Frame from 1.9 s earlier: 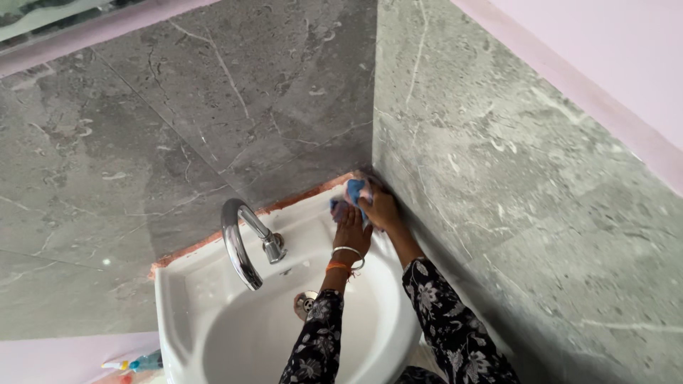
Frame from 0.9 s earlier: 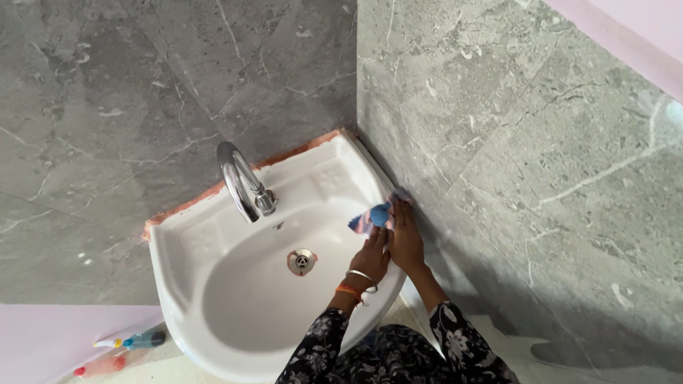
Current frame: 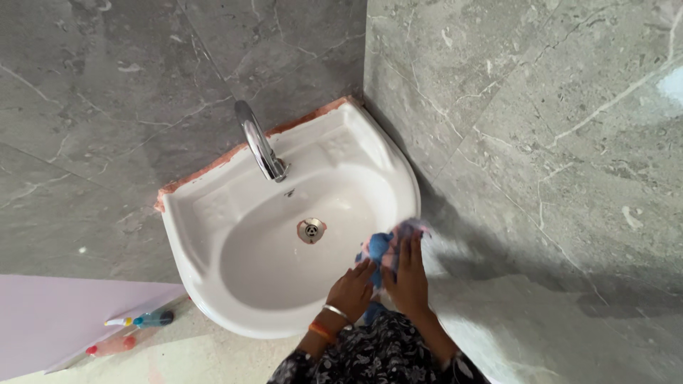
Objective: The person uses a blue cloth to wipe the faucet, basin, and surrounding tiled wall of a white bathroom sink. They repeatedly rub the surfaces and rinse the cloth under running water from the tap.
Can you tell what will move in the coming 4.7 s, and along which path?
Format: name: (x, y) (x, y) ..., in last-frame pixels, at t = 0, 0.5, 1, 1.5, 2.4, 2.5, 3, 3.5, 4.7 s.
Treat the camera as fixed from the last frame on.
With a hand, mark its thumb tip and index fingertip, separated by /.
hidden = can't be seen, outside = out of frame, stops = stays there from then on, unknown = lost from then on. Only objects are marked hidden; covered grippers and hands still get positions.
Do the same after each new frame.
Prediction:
blue and pink cloth: (386, 247) (395, 223) (391, 193) (382, 176) (399, 194) (400, 187) (386, 174) (397, 201) (343, 287)
left hand: (371, 284)/(373, 260) (394, 250)/(397, 226) (402, 216)/(397, 193) (402, 196)/(401, 174) (384, 201)/(383, 199) (402, 213)/(392, 190) (398, 194)/(380, 173) (398, 225)/(385, 204) (344, 306)/(339, 271)
right hand: (384, 266)/(409, 235) (397, 244)/(396, 222) (411, 206)/(407, 188) (411, 182)/(410, 167) (407, 206)/(412, 185) (408, 205)/(411, 185) (401, 184)/(397, 167) (404, 215)/(400, 197) (348, 300)/(351, 284)

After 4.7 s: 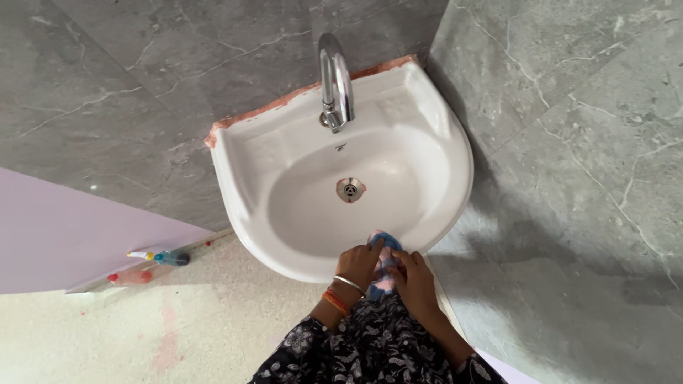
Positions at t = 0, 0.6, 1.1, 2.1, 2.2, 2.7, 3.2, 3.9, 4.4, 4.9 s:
blue and pink cloth: (383, 256) (337, 259) (284, 253) (248, 193) (245, 188) (241, 157) (240, 154) (255, 198) (270, 155) (290, 147)
left hand: (380, 276)/(379, 240) (333, 279)/(336, 246) (284, 268)/(280, 249) (263, 201)/(231, 191) (260, 195)/(228, 183) (250, 167)/(219, 156) (246, 164)/(216, 149) (272, 224)/(252, 207) (285, 172)/(263, 154) (301, 168)/(283, 147)
right hand: (389, 268)/(393, 253) (341, 280)/(345, 264) (293, 281)/(291, 258) (260, 196)/(253, 187) (257, 188)/(250, 179) (248, 165)/(244, 153) (252, 165)/(244, 150) (274, 201)/(263, 184) (283, 167)/(275, 153) (303, 157)/(296, 140)

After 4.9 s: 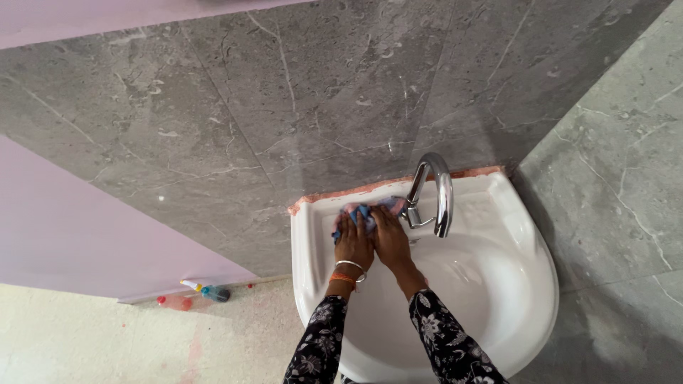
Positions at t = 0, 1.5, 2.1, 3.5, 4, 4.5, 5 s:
blue and pink cloth: (365, 214) (361, 227) (374, 213) (462, 204) (491, 222) (510, 268) (471, 326)
left hand: (371, 237)/(357, 213) (364, 255)/(352, 231) (381, 243)/(372, 215) (459, 234)/(455, 211) (485, 264)/(482, 232) (506, 313)/(502, 284) (471, 351)/(465, 350)
right hand: (376, 228)/(374, 210) (372, 242)/(369, 226) (373, 229)/(381, 212) (469, 213)/(475, 198) (500, 238)/(503, 224) (520, 289)/(530, 269) (475, 339)/(478, 335)

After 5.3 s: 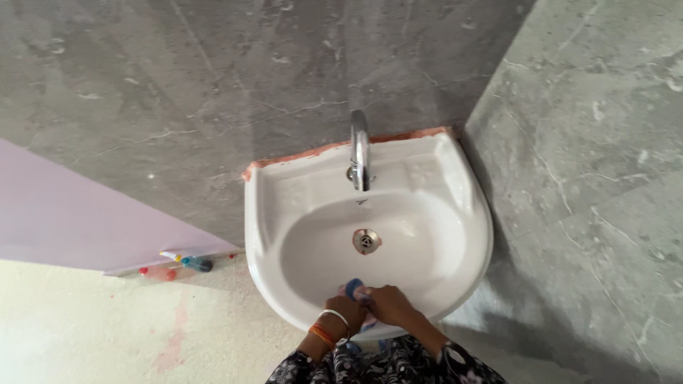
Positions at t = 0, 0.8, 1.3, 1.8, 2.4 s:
blue and pink cloth: (357, 292) (372, 208) (423, 250) (381, 279) (339, 228)
left hand: (366, 318)/(359, 318) (365, 241)/(374, 215) (430, 288)/(435, 271) (377, 305)/(376, 288) (341, 252)/(339, 235)
right hand: (362, 305)/(358, 298) (379, 213)/(383, 203) (432, 255)/(432, 247) (382, 278)/(385, 277) (349, 223)/(345, 216)

